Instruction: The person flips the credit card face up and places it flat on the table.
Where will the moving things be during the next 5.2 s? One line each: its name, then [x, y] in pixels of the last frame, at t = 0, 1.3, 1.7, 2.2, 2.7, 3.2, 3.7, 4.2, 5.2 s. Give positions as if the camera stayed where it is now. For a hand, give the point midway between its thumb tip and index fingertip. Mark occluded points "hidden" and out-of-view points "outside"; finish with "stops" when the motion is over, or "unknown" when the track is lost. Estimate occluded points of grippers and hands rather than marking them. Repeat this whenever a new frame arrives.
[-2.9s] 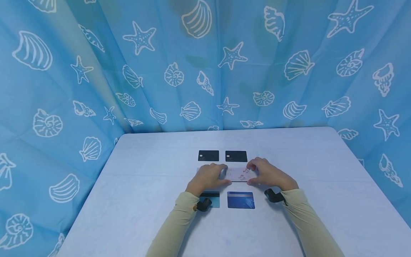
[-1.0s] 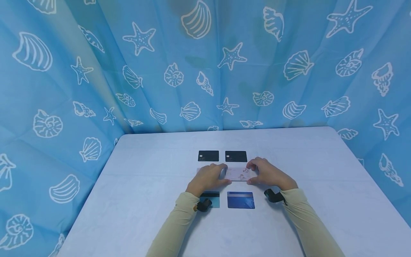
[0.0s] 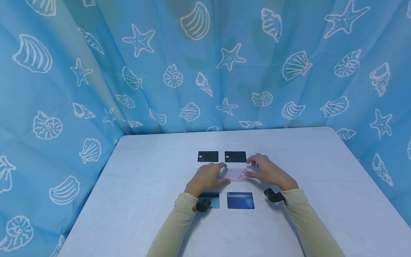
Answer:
left hand: [231, 171] [210, 183] [204, 193] stops
right hand: [247, 167] [229, 173] [223, 181] [219, 193] [219, 197] stops

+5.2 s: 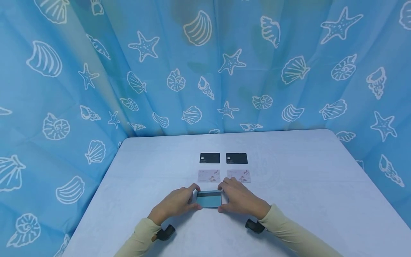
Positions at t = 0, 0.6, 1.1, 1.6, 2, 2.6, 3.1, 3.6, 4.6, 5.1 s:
left hand: [205, 196] [207, 195] [213, 192] [217, 192] stops

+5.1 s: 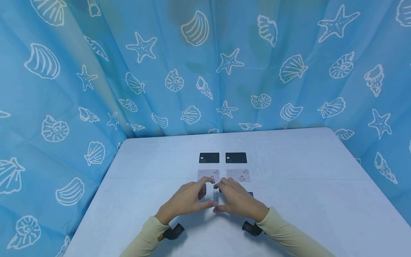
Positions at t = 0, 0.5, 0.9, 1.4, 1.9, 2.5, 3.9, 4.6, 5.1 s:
teal VIP card: [214, 194] [214, 194] [213, 193] [211, 193] [210, 193] [209, 194] [207, 197] stops
left hand: [219, 190] [217, 190] [214, 188] [210, 188] [207, 188] [205, 189] [203, 195] stops

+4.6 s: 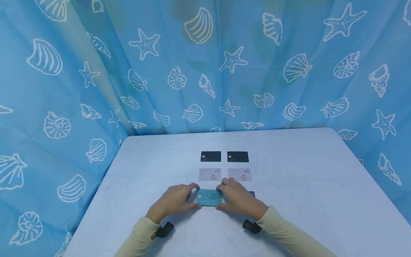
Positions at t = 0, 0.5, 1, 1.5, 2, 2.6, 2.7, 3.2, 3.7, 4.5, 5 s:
teal VIP card: [209, 197] [209, 198] [209, 198] [209, 197] [209, 198] [209, 198] [199, 192] stops
dark blue card: [252, 193] [252, 193] [252, 193] [252, 193] [252, 193] [252, 193] [252, 193] [252, 193] [252, 193] [242, 199] [243, 200]
left hand: [204, 195] [203, 195] [203, 195] [203, 195] [204, 195] [204, 193] [205, 192] [215, 187] [231, 192] [234, 196] [235, 196]
right hand: [219, 196] [218, 196] [218, 196] [218, 196] [218, 196] [220, 194] [222, 192] [238, 183] [249, 187] [252, 197] [253, 197]

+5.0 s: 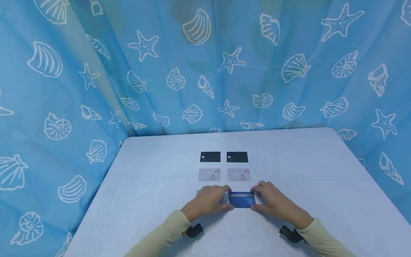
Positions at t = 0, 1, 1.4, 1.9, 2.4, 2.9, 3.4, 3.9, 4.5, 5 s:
dark blue card: [242, 200] [242, 200] [241, 200] [242, 200] [242, 198] [245, 195] [245, 193] stops
left hand: [234, 196] [234, 195] [234, 196] [234, 196] [235, 195] [238, 193] [242, 190] [246, 189] [250, 188] [252, 188]
right hand: [252, 197] [251, 197] [251, 198] [252, 198] [252, 196] [253, 192] [253, 189] [252, 188] stops

